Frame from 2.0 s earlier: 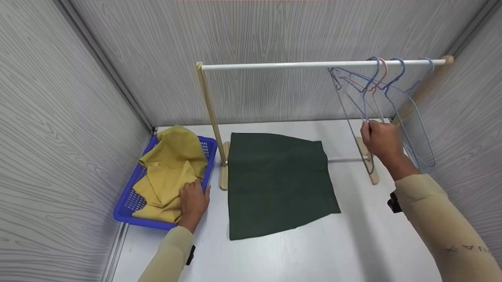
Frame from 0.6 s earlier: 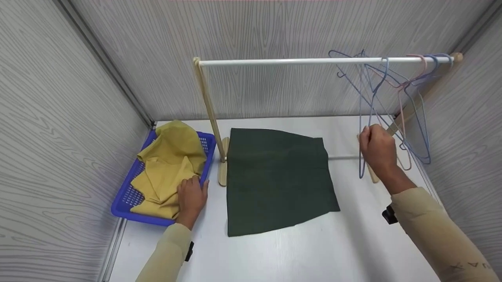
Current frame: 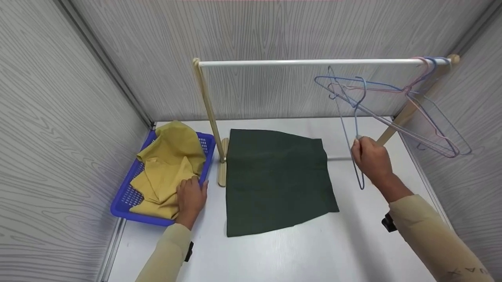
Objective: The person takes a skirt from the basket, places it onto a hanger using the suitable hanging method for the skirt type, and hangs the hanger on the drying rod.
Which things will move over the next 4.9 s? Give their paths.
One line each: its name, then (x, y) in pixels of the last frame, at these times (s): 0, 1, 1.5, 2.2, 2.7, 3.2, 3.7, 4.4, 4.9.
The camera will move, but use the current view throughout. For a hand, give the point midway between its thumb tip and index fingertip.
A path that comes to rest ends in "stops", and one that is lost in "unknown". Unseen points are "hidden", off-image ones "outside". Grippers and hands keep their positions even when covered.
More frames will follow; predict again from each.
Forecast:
light blue wire hanger: (349, 125) (317, 171) (319, 171) (334, 171) (340, 176) (341, 177) (343, 180) (338, 173) (337, 172)
left hand: (199, 177) (199, 177) (199, 178) (223, 181) (273, 204) (313, 210) (302, 209) (299, 206) (299, 195)
right hand: (355, 142) (323, 177) (326, 179) (343, 182) (346, 187) (346, 191) (346, 194) (341, 186) (338, 181)

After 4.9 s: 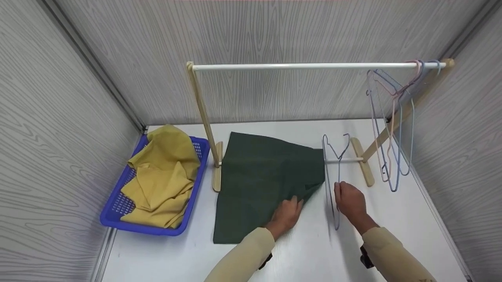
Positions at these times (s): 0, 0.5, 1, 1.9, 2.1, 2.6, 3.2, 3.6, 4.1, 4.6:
light blue wire hanger: (333, 175) (328, 175) (325, 178) (309, 178) (310, 180) (308, 188) (306, 191) (305, 190) (304, 190) (297, 190)
left hand: (296, 200) (287, 188) (303, 196) (307, 216) (308, 219) (284, 184) (293, 167) (295, 169) (296, 171) (291, 171)
right hand: (335, 185) (329, 183) (322, 185) (308, 188) (309, 190) (308, 199) (306, 202) (305, 205) (317, 195) (318, 198)

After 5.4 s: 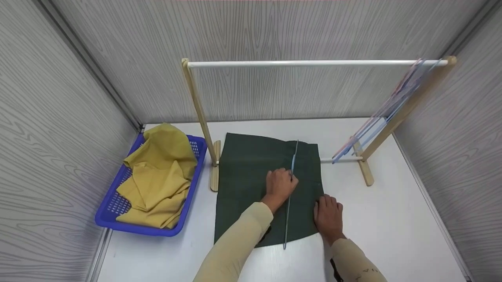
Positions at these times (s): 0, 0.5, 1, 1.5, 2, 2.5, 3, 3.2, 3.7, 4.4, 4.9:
dark green skirt: (269, 190) (270, 191) (270, 190) (271, 190) (270, 190) (269, 191) (273, 190) (273, 188) (271, 191) (288, 165) (313, 141)
light blue wire hanger: (291, 189) (281, 185) (274, 181) (273, 181) (275, 182) (277, 185) (275, 178) (275, 175) (278, 173) (303, 145) (334, 118)
left hand: (287, 174) (278, 169) (271, 166) (272, 169) (272, 174) (276, 176) (274, 169) (273, 166) (275, 162) (212, 167) (189, 190)
right hand: (314, 198) (315, 198) (315, 198) (315, 198) (315, 198) (315, 198) (286, 209) (272, 207) (276, 196) (301, 164) (330, 140)

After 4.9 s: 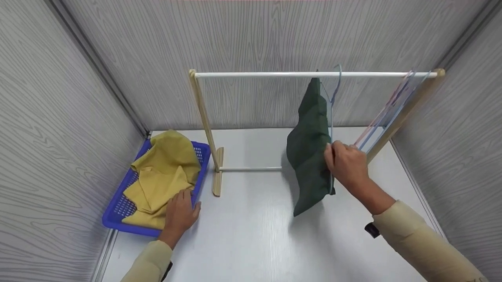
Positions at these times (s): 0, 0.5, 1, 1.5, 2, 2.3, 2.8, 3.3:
dark green skirt: (311, 147) (331, 138) (357, 150) stops
light blue wire hanger: (330, 125) (357, 113) (385, 121) (387, 125) stops
yellow skirt: (158, 196) (158, 196) (158, 196) (158, 196) (159, 198) (159, 195) (164, 189) (172, 178)
left hand: (192, 194) (191, 196) (191, 196) (190, 193) (165, 194) (159, 187) (155, 169) (170, 154)
right hand: (327, 146) (352, 133) (378, 139) (391, 141) (395, 138) (396, 132) (368, 147) (354, 150)

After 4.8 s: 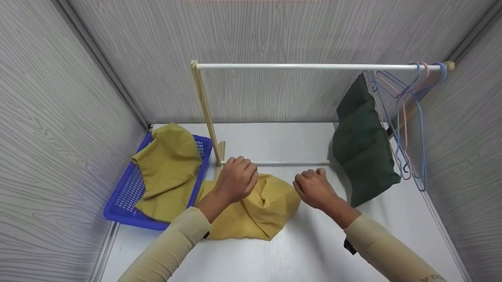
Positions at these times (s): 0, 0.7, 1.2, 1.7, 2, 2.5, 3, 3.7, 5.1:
yellow skirt: (253, 208) (246, 206) (244, 208) (248, 211) (251, 215) (260, 221) (259, 221) (261, 222) (268, 222)
left hand: (252, 168) (229, 183) (226, 202) (227, 205) (230, 208) (242, 215) (241, 215) (248, 196) (264, 195)
right hand: (294, 179) (262, 199) (275, 205) (299, 221) (303, 222) (284, 190) (280, 196) (279, 187) (277, 197)

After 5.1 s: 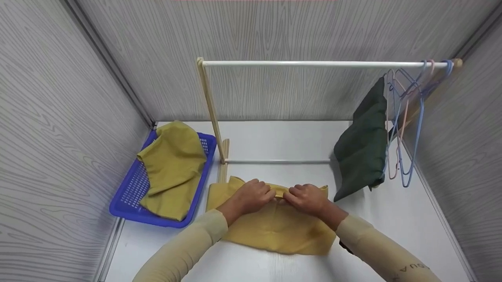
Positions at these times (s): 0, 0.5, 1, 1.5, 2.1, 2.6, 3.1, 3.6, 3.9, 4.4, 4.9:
yellow skirt: (272, 219) (272, 220) (273, 219) (274, 217) (272, 216) (274, 213) (280, 210) (285, 214) (284, 214) (285, 209) (281, 196)
left hand: (268, 192) (261, 193) (245, 188) (254, 180) (265, 173) (263, 178) (250, 185) (256, 184) (254, 184) (241, 182) (221, 173)
right hand: (281, 194) (293, 196) (307, 195) (316, 187) (274, 187) (272, 172) (284, 163) (288, 175) (290, 177) (304, 167) (320, 157)

